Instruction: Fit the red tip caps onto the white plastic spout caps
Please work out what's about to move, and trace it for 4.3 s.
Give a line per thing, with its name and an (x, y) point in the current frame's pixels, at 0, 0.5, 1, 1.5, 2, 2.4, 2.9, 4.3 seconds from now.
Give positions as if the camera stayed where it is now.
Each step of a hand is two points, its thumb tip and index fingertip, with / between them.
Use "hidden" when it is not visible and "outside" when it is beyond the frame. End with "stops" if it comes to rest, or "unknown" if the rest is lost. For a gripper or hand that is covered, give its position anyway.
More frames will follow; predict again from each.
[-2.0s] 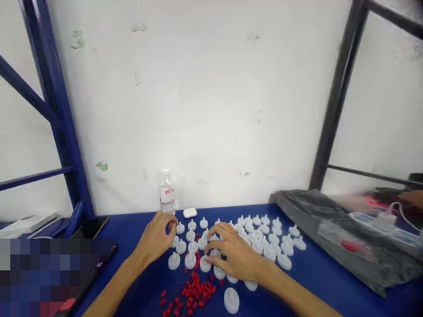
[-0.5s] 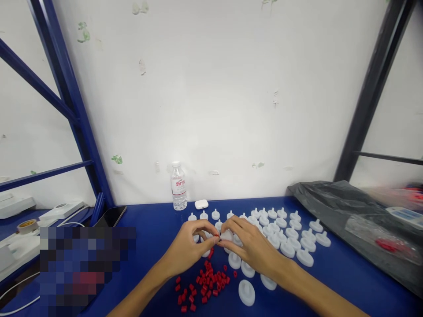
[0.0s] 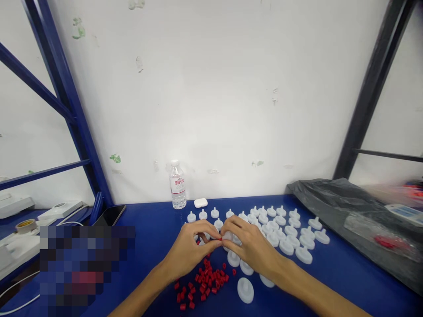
white plastic spout cap: (228, 237) (229, 242) (220, 241) (221, 246) (251, 199) (248, 209) stops
red tip cap: (220, 239) hidden hidden hidden (249, 195) (245, 204) hidden (245, 203)
left hand: (223, 241)/(223, 243) (225, 249)/(222, 215) (229, 259)/(235, 235) (229, 267)/(236, 249) (205, 229)/(209, 230) (207, 236)/(208, 243) (208, 243)/(206, 250) (216, 230)/(219, 233)
right hand: (223, 239)/(221, 238) (225, 241)/(223, 240) (223, 245)/(221, 248) (223, 250)/(221, 254) (249, 197)/(247, 198) (248, 206)/(244, 206) (248, 206)/(243, 203) (220, 237)/(216, 228)

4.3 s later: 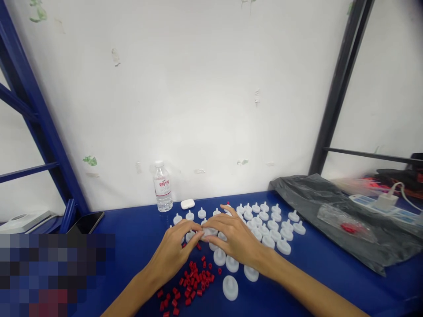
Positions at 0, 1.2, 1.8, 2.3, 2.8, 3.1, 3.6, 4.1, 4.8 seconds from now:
white plastic spout cap: (210, 232) (212, 232) (212, 234) (212, 237) (206, 248) (206, 249) (205, 251) (213, 231) (234, 203)
red tip cap: hidden (201, 228) (204, 236) (205, 242) (204, 253) (203, 253) (207, 243) (209, 233) (233, 197)
left hand: (201, 232)/(204, 234) (199, 233)/(203, 232) (203, 237)/(204, 237) (207, 244)/(207, 219) (208, 263)/(215, 235) (208, 262)/(214, 236) (209, 265)/(214, 241) (203, 236)/(205, 215) (178, 222)/(178, 201)
right hand: (205, 239)/(201, 230) (209, 243)/(201, 223) (209, 245)/(200, 223) (208, 247)/(202, 230) (205, 254)/(196, 240) (205, 251)/(199, 246) (206, 249)/(200, 250) (210, 236)/(208, 231) (233, 201)/(234, 201)

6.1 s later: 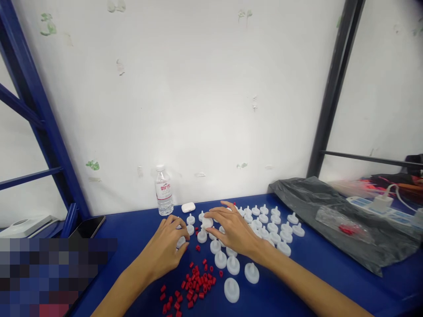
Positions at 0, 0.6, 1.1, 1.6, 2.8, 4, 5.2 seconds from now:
white plastic spout cap: (208, 223) (206, 229) (206, 230) (206, 228) (197, 239) (242, 207) (244, 209)
red tip cap: hidden (194, 226) (201, 227) (197, 227) hidden (241, 202) (244, 203)
left hand: (187, 241)/(190, 243) (192, 230)/(194, 230) (197, 229)/(200, 227) (197, 227)/(198, 228) (207, 241)/(214, 234) (196, 243)/(200, 242) (196, 233)/(201, 228)
right hand: (207, 230)/(204, 218) (205, 237)/(201, 226) (204, 236)/(201, 226) (204, 237)/(203, 224) (201, 246)/(194, 237) (242, 204)/(240, 203) (210, 243)/(199, 237)

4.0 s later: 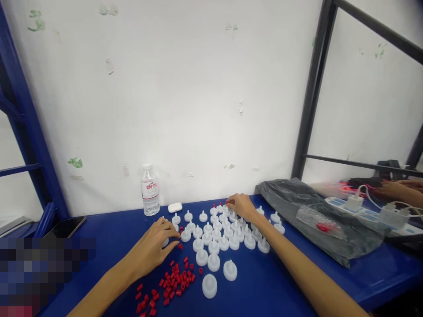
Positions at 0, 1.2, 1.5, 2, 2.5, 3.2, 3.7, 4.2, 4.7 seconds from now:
white plastic spout cap: (186, 235) (185, 235) (193, 232) (193, 231) (189, 229) (183, 239) (197, 215) (232, 198) (233, 207)
red tip cap: hidden (179, 227) (180, 226) (184, 226) (183, 227) (189, 220) (194, 213) (233, 193) hidden
left hand: (178, 242)/(182, 241) (178, 231)/(184, 227) (178, 231)/(182, 228) (180, 233)/(188, 229) (183, 230)/(185, 228) (188, 245)/(196, 232) (180, 225)/(186, 218) (175, 232)/(180, 232) (174, 232)/(179, 232)
right hand: (227, 204)/(226, 204) (191, 240)/(180, 235) (190, 240)/(186, 232) (191, 239)/(188, 238) (192, 236)/(190, 239) (184, 247)/(183, 244) (197, 218)/(195, 213) (234, 196)/(233, 197) (233, 197)/(230, 196)

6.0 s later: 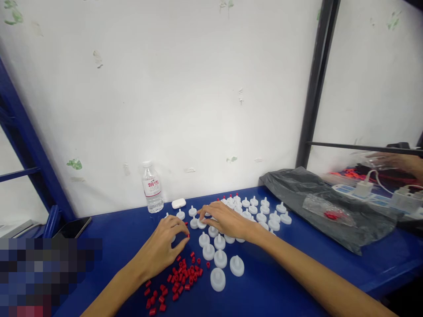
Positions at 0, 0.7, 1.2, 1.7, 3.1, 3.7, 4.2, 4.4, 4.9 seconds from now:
white plastic spout cap: (202, 224) (200, 228) (200, 229) (199, 230) (223, 188) (243, 197) stops
red tip cap: (188, 236) (190, 229) (192, 232) (192, 231) hidden (242, 192) stops
left hand: (187, 239)/(189, 239) (188, 232)/(191, 231) (192, 234)/(192, 234) (194, 233)/(192, 232) (184, 226)/(188, 219) (179, 227)/(185, 226) (177, 226)/(183, 225) (180, 231)/(188, 227) (178, 234)/(187, 226)
right hand: (203, 223)/(201, 220) (194, 241)/(194, 230) (196, 234)/(193, 230) (195, 234)/(192, 230) (216, 189)/(216, 187) (242, 190)/(244, 189) (209, 210)/(207, 214) (210, 213)/(206, 216) (209, 210)/(207, 210)

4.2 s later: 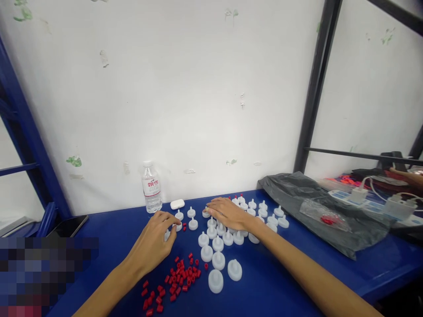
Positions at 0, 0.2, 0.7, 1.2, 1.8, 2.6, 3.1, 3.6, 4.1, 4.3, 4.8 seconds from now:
white plastic spout cap: (206, 214) (206, 214) (212, 210) (212, 213) (210, 213) (198, 223) (195, 229) (194, 227) (194, 227) (190, 239) (188, 238)
left hand: (177, 226)/(182, 226) (179, 232)/(187, 228) (177, 234)/(186, 227) (178, 233)/(183, 233) (178, 234)/(182, 233) (185, 228)/(189, 221) (187, 232)/(192, 224) (188, 230)/(194, 227) (188, 225)/(189, 208) (191, 236)/(200, 224) (194, 239)/(201, 234)
right hand: (209, 211)/(206, 216) (210, 214)/(205, 218) (208, 212)/(206, 211) (209, 214)/(206, 215) (207, 217)/(205, 218) (199, 228)/(197, 227) (196, 234)/(197, 235) (210, 226)/(202, 237) (198, 228)/(190, 229) (194, 236)/(187, 241) (188, 246)/(189, 246)

